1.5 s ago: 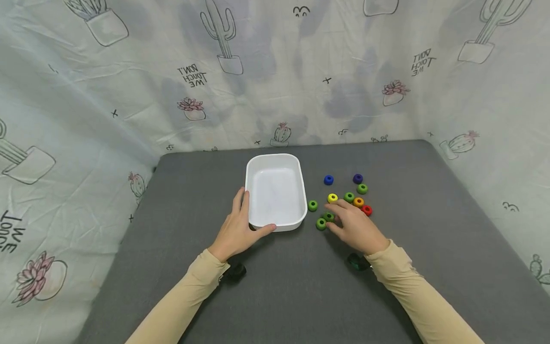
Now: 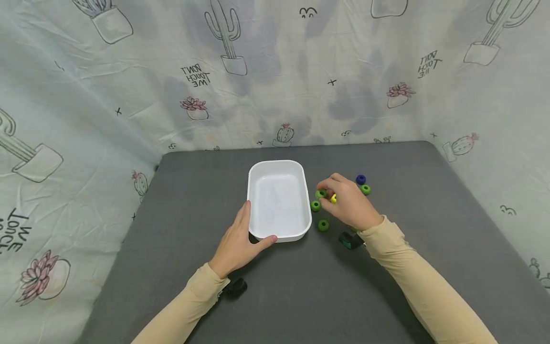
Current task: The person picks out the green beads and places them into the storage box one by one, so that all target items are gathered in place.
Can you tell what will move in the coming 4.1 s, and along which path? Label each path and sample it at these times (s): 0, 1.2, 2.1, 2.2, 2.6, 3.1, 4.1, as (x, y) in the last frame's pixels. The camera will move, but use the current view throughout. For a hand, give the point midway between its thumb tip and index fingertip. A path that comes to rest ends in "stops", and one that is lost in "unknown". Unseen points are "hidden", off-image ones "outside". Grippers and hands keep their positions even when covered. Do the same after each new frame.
green bead: (321, 194) (263, 184) (260, 188) stops
right hand: (317, 196) (258, 186) (255, 190) (255, 189) (262, 182) (284, 189) (319, 219)

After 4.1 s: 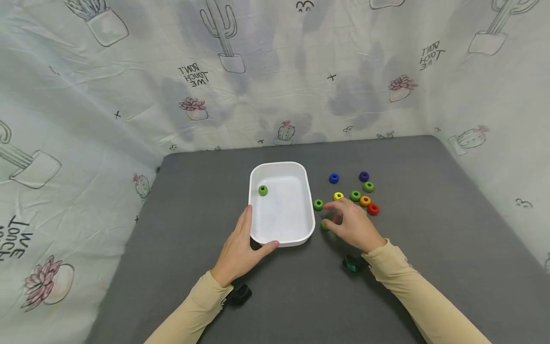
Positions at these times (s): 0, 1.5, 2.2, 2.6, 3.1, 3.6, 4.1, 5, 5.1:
green bead: (326, 225) (321, 200) (286, 183) (272, 181) (269, 184) (269, 187) stops
right hand: (322, 218) (318, 202) (282, 184) (268, 182) (265, 185) (266, 188) (266, 181) (295, 180) (301, 181)

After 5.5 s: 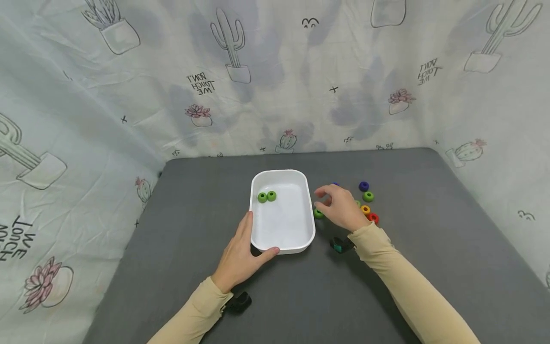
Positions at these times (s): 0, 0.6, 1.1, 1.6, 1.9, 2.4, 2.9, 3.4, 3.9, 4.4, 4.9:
green bead: (319, 213) (320, 213) (321, 210) (317, 196) (300, 192) (278, 189) (266, 192) (262, 198) (262, 202) stops
right hand: (313, 201) (315, 215) (317, 211) (314, 198) (295, 194) (272, 192) (260, 195) (258, 200) (258, 204) (261, 199) (276, 194)

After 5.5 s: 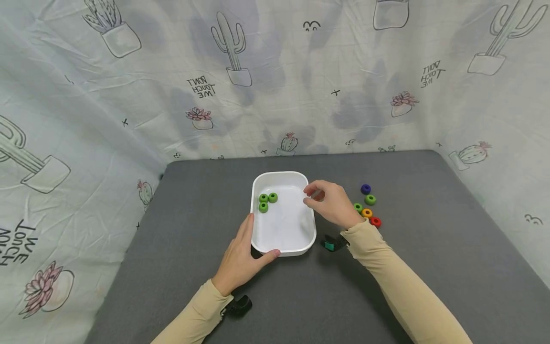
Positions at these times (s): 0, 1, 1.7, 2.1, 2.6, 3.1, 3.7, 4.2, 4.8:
green bead: (349, 217) (349, 217) (350, 216) (349, 216) (346, 207) (328, 201) (303, 195) (282, 193) (276, 199)
right hand: (303, 198) (340, 205) (345, 215) (345, 217) (341, 208) (323, 203) (298, 199) (276, 196) (269, 203)

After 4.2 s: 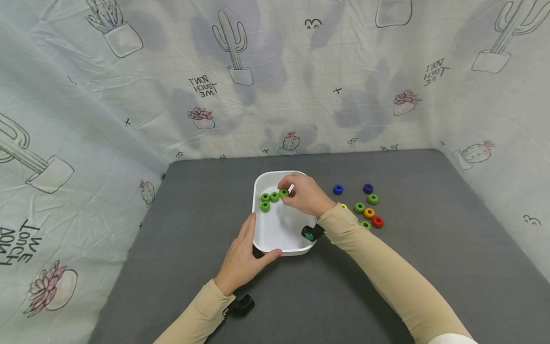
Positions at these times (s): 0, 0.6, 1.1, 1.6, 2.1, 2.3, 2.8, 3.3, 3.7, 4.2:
green bead: (284, 193) (277, 198) (277, 203) stops
right hand: (278, 195) (271, 202) (270, 207) (271, 202) (271, 204) (271, 204) (273, 199) (281, 202) (302, 203) (336, 203)

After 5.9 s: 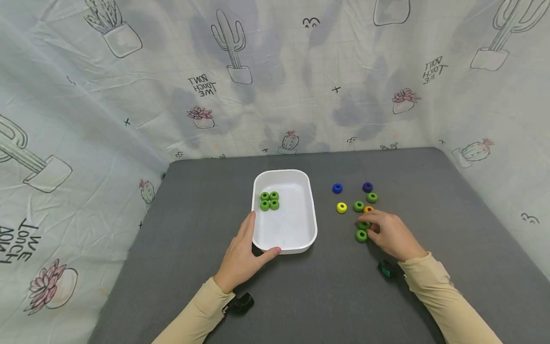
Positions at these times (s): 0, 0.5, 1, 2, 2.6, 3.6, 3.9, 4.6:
green bead: (363, 225) (363, 223) (355, 215) (309, 205) (288, 199) (264, 204) (262, 208) (262, 211)
right hand: (361, 227) (361, 225) (350, 218) (305, 209) (285, 201) (261, 206) (258, 211) (258, 214)

